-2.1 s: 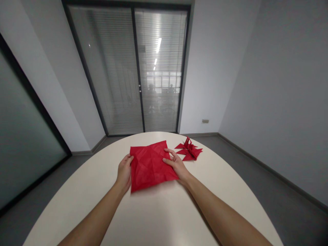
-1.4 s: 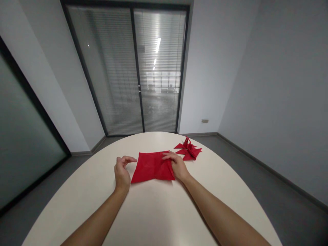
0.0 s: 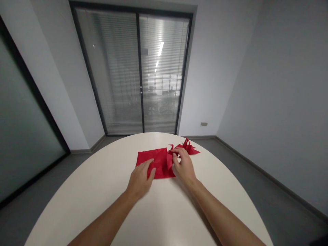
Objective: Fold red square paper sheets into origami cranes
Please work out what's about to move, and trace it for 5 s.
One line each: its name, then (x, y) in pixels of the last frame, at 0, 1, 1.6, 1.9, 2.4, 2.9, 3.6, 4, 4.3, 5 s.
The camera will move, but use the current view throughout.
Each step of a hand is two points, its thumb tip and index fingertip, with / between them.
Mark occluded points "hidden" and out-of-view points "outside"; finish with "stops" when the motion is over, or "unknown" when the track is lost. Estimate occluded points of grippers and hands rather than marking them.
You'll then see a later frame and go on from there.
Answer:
red origami paper crane: (170, 159) (155, 162) (154, 161) (153, 161) (155, 160) (155, 161) (158, 165) (159, 166) (156, 164) (152, 166)
left hand: (154, 168)/(155, 160) (152, 163)/(153, 160) (151, 162)/(148, 159) (150, 162)/(148, 159) (152, 164)/(150, 162) (154, 165)/(150, 161) (158, 168)/(156, 167) (158, 168)/(156, 168) (154, 163)/(153, 165) (147, 158)/(146, 160)
right hand: (175, 155)/(170, 152) (161, 162)/(158, 159) (156, 168)/(160, 157) (160, 164)/(159, 159) (154, 169)/(155, 162) (156, 166)/(160, 161) (160, 161)/(163, 153) (162, 159)/(165, 153) (157, 165)/(157, 160) (156, 169)/(155, 169)

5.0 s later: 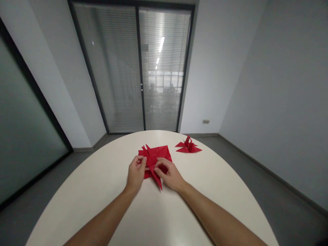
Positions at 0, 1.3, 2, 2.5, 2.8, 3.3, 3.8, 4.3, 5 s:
red origami paper crane: (151, 165) (154, 164) (152, 161) (152, 161) (151, 162) (153, 164) (157, 160) (161, 162) (157, 162)
left hand: (147, 157)/(145, 159) (148, 162)/(146, 161) (151, 162)/(149, 159) (151, 164)/(149, 159) (151, 163)/(148, 159) (152, 162)/(150, 161) (151, 161)/(150, 161) (157, 168)/(152, 153) (154, 166)/(151, 158)
right hand: (156, 169)/(155, 168) (156, 171)/(158, 156) (159, 165)/(156, 162) (157, 167)/(157, 165) (156, 168)/(155, 168) (157, 167)/(155, 169) (170, 154)/(167, 154) (164, 156)/(163, 152) (159, 160)/(160, 159)

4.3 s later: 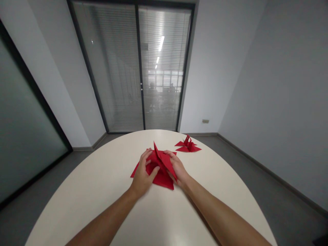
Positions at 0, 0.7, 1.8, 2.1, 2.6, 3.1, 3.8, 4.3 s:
left hand: (157, 167)/(153, 152) (155, 164)/(151, 157) (156, 162)/(155, 158) (156, 162)/(154, 157) (154, 159)/(154, 161) (150, 159)/(149, 160) (144, 162)/(146, 160) (137, 154)/(146, 153)
right hand: (165, 155)/(164, 152) (160, 159)/(161, 158) (157, 161)/(157, 159) (159, 158)/(158, 161) (161, 156)/(159, 153) (166, 153)/(168, 147) (165, 155)/(163, 154) (169, 158)/(167, 152)

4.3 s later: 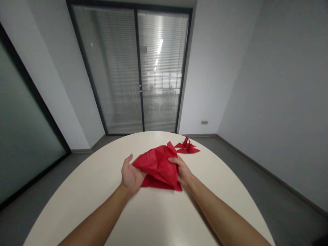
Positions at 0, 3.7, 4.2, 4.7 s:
red origami paper crane: (157, 165) (145, 156) stops

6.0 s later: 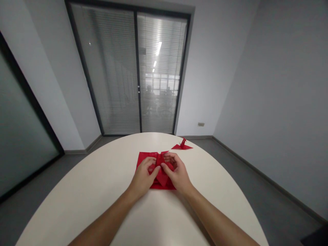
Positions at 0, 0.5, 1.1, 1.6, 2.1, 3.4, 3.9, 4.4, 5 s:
red origami paper crane: (160, 168) (159, 167) (156, 168) (159, 168) (161, 159) (161, 168) (161, 168) (162, 167) (164, 166)
left hand: (160, 165)/(161, 164) (157, 160)/(158, 163) (160, 162)/(162, 159) (157, 160)/(158, 154) (163, 163)/(159, 164) (162, 161)/(160, 162) (162, 160)/(160, 162) stops
right hand: (162, 164)/(164, 156) (163, 161)/(160, 159) (164, 163)/(161, 157) (160, 163)/(161, 159) (163, 162)/(163, 161) (164, 161)/(163, 158) (167, 161)/(165, 158) (168, 160)/(166, 160) (170, 157)/(170, 159)

